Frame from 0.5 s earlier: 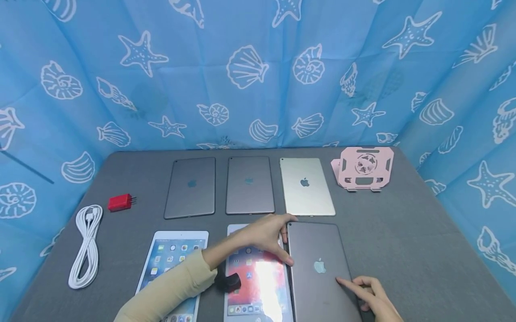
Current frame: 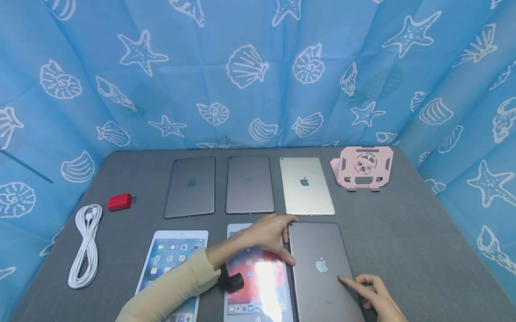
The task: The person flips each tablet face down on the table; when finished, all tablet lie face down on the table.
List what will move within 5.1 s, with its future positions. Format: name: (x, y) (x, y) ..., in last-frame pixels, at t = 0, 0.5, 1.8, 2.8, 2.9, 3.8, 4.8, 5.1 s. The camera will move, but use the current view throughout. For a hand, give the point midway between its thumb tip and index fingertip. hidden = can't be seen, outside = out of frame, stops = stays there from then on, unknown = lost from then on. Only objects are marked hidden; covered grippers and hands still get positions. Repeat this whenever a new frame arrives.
left hand: (303, 241) (304, 241) (304, 239) (250, 235) (248, 237) (243, 242) stops
right hand: (348, 299) (351, 297) (316, 299) unknown

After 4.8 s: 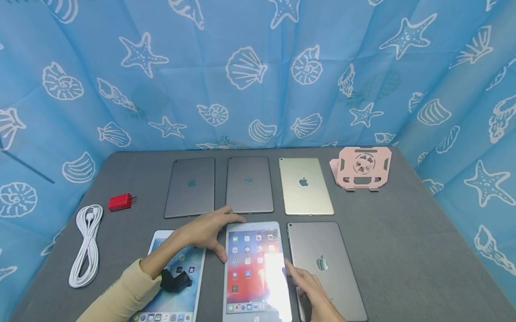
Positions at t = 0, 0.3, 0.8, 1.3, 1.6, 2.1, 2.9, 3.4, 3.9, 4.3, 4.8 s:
gold tablet with red wallpaper: (256, 271) (256, 270) (258, 267) (268, 264) (265, 265) (258, 266) (242, 266) (234, 266) (231, 268) (232, 271) (242, 273)
left hand: (244, 242) (244, 241) (246, 239) (260, 234) (265, 227) (264, 221) (246, 220) (234, 225) (224, 228) (222, 232) (227, 240)
right hand: (287, 290) (289, 287) (292, 280) (296, 277) (290, 281) (278, 279) (252, 288) (248, 292) (243, 295) (245, 298) (256, 304)

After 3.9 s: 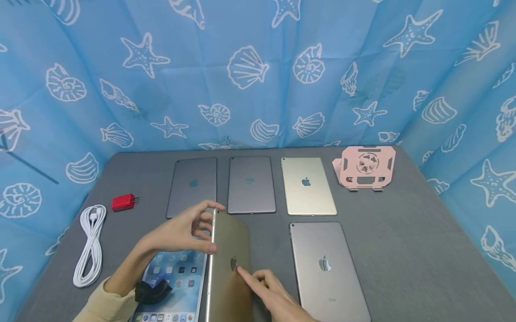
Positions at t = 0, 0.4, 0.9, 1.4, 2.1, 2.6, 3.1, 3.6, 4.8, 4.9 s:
gold tablet with red wallpaper: (232, 268) (234, 271) (244, 273) (249, 274) (253, 270) stops
left hand: (226, 228) (224, 233) (229, 240) (235, 241) (240, 239) (240, 240) (230, 242) (200, 237) (166, 247) (166, 247)
right hand: (244, 296) (247, 298) (257, 305) (266, 304) (273, 300) (265, 302) (238, 307) (209, 316) (190, 314) (191, 314)

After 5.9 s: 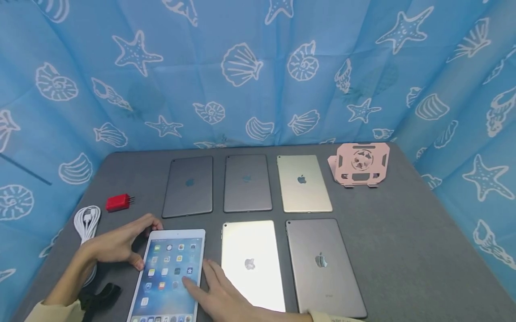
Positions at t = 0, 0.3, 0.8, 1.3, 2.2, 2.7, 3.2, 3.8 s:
gold tablet with blue wallpaper: (169, 278) (169, 275) (173, 271) (186, 268) (169, 267) (164, 268) (161, 272) (171, 274)
left hand: (160, 250) (160, 248) (173, 246) (193, 238) (169, 227) (151, 231) (142, 237) (153, 246)
right hand: (188, 307) (188, 303) (194, 292) (196, 283) (179, 289) (182, 296) (183, 300) (195, 304)

